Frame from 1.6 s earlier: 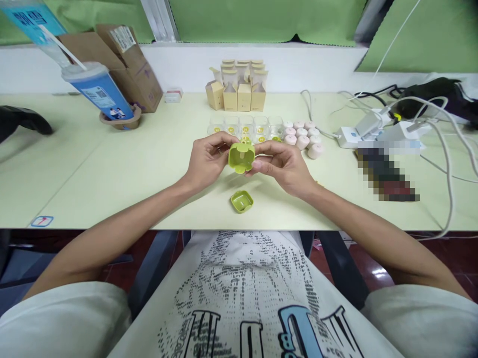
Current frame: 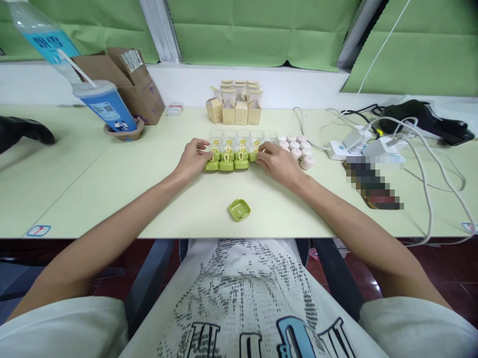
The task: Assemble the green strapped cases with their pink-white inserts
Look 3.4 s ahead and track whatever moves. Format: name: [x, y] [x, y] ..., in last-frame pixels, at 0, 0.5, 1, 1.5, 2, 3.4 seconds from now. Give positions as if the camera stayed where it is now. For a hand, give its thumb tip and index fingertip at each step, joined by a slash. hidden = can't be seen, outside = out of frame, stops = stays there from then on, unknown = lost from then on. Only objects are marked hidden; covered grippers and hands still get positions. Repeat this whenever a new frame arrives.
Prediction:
green case half: [239, 210] [239, 210] [240, 206] [249, 200] [246, 204] [255, 181]
small yellow loop strap: hidden hidden [295, 187] [253, 187] hidden [246, 176]
left hand: [212, 155]/[208, 145] [212, 152]/[207, 143] [241, 225]/[256, 207] [247, 213]/[254, 191] [240, 208]/[252, 187] [249, 175]/[245, 176]
right hand: [260, 157]/[255, 163] [262, 156]/[258, 161] [293, 189]/[294, 187] [257, 196]/[250, 197] [246, 205]/[249, 211] [247, 187]/[254, 173]

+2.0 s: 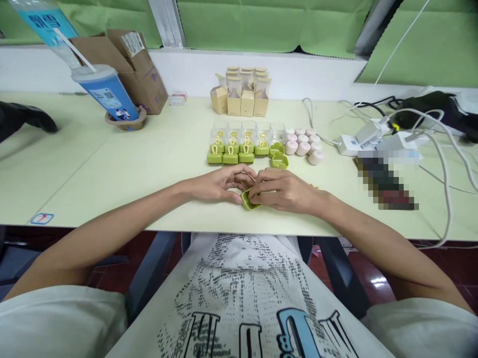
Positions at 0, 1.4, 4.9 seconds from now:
green case half: [249, 199] [262, 175] [262, 160]
small yellow loop strap: hidden [251, 169] [263, 151]
left hand: [243, 203]/[257, 181] [255, 168]/[250, 169] unknown
right hand: [250, 200]/[253, 206] [253, 181]/[260, 166] [283, 150]/[278, 150]

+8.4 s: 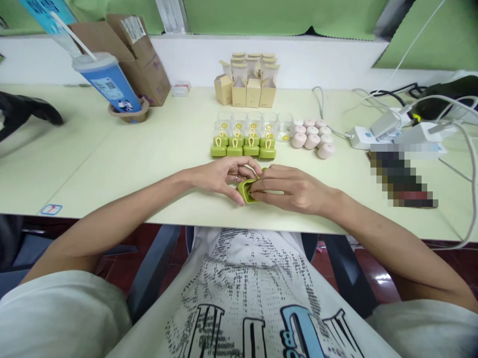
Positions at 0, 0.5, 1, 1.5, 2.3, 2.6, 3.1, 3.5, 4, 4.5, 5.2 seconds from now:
green scalloped case half: [247, 191] [248, 191] [246, 191] [252, 179] [267, 171] [267, 170] [282, 141] [288, 142] [283, 143] stops
green case half: [266, 176] [266, 176] [266, 176] [266, 176] [266, 176] [266, 176] [266, 176] [266, 176] [266, 176] [266, 176] [252, 179]
small yellow loop strap: hidden hidden hidden hidden [254, 164] [254, 159] hidden hidden hidden [285, 135] [285, 135]
small yellow loop strap: [305, 180] [305, 180] [305, 180] [305, 180] [305, 180] [305, 180] [305, 180] [305, 180] [305, 180] [287, 178] [259, 175]
left hand: [241, 207]/[259, 177] [246, 207]/[261, 176] [249, 212]/[261, 178] [253, 197]/[260, 166] [262, 171]/[251, 174] [259, 166]/[251, 173] [248, 138]/[242, 149] [213, 129]/[210, 131] [219, 134]/[217, 132] [260, 181]/[268, 160] [256, 190]/[265, 168]
right hand: [256, 196]/[254, 201] [255, 197]/[253, 199] [254, 199]/[253, 201] [252, 182]/[252, 165] [259, 172]/[260, 163] [262, 172]/[263, 159] [274, 142]/[277, 134] [292, 141]/[286, 138] [285, 151]/[277, 145] [297, 182]/[306, 175] [259, 183]/[257, 189]

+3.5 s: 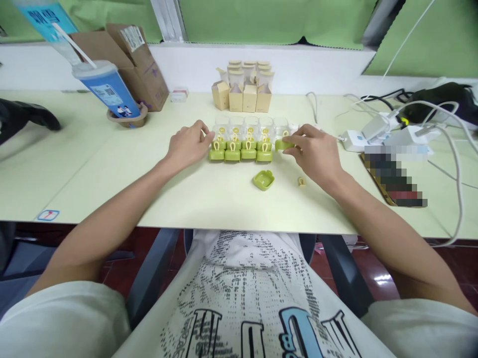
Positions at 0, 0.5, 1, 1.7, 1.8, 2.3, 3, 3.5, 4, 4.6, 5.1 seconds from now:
green case half: [263, 180] [263, 180] [263, 180] [250, 182] [250, 182] [249, 180] [253, 171] [255, 172] [256, 165] [250, 152] [250, 146]
small yellow loop strap: [301, 182] [301, 182] [283, 180] [256, 177] [256, 177] [254, 174] [252, 170] [255, 170] [256, 163] [257, 155] [261, 150]
left hand: [211, 134]/[208, 135] [217, 138]/[215, 137] [257, 183]/[264, 163] [253, 193]/[262, 171] [254, 194]/[261, 171] [258, 195]/[261, 169] [263, 185]/[254, 157] [263, 187]/[259, 162] [262, 182]/[263, 147] [249, 166]/[252, 142] [248, 162]/[249, 135]
right hand: [287, 145]/[282, 141] [281, 154]/[274, 149] [294, 184]/[302, 178] [256, 185]/[255, 192] [255, 184]/[255, 190] [255, 180]/[252, 187] [255, 169]/[258, 151] [255, 178]/[253, 166] [257, 162]/[256, 163] [259, 156]/[260, 155] [271, 152]/[260, 149]

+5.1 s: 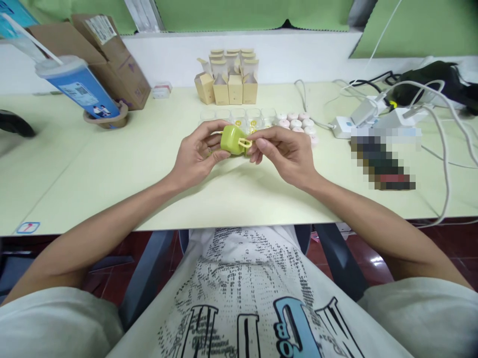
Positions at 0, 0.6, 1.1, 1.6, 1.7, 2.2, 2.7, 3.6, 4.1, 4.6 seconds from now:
green case half: [232, 140] [281, 152] [271, 146] stops
small yellow loop strap: [245, 143] [281, 142] [271, 139] stops
left hand: [232, 157]/[232, 129] [191, 123]/[192, 124] [201, 138]/[204, 129] [202, 130]/[196, 116] [207, 131]/[205, 120] [225, 166]/[223, 127] [223, 161]/[228, 156] unknown
right hand: [254, 145]/[244, 142] [284, 142]/[282, 146] [267, 153]/[265, 136] [273, 136]/[271, 130] [275, 127]/[280, 138] [259, 158]/[284, 162] [266, 157]/[278, 168] [278, 149]/[278, 158] [282, 139]/[276, 135] [293, 126]/[289, 134]

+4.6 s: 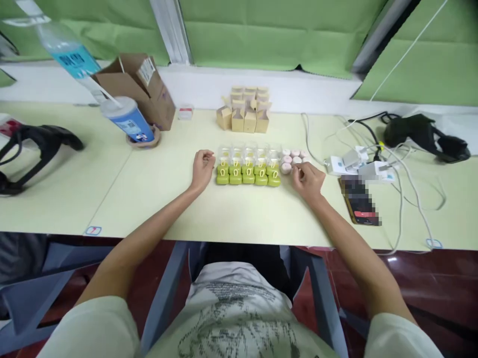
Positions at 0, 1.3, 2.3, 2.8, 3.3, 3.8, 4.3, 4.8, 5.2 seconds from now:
green case half with strap: [223, 179] [223, 179] [223, 179] [223, 179] [223, 179] [223, 179] [222, 180] [216, 190] [218, 194]
pink-white egg-shaped insert: [305, 177] [305, 177] [305, 177] [305, 177] [305, 177] [306, 177] [307, 177] [328, 169] [325, 173]
left hand: [215, 155]/[212, 155] [218, 142]/[220, 135] [219, 143]/[220, 136] [218, 141]/[220, 135] [218, 141]/[221, 135] [217, 142]/[219, 135] [222, 190]/[225, 187] [220, 196]/[222, 190] [221, 177]/[226, 172]
right hand: [295, 167]/[291, 170] [276, 154]/[273, 154] [274, 155]/[272, 153] [265, 148]/[256, 147] [258, 148]/[244, 137] [252, 139]/[242, 132] [304, 181]/[318, 167] [317, 172]/[328, 163] [316, 175]/[324, 166]

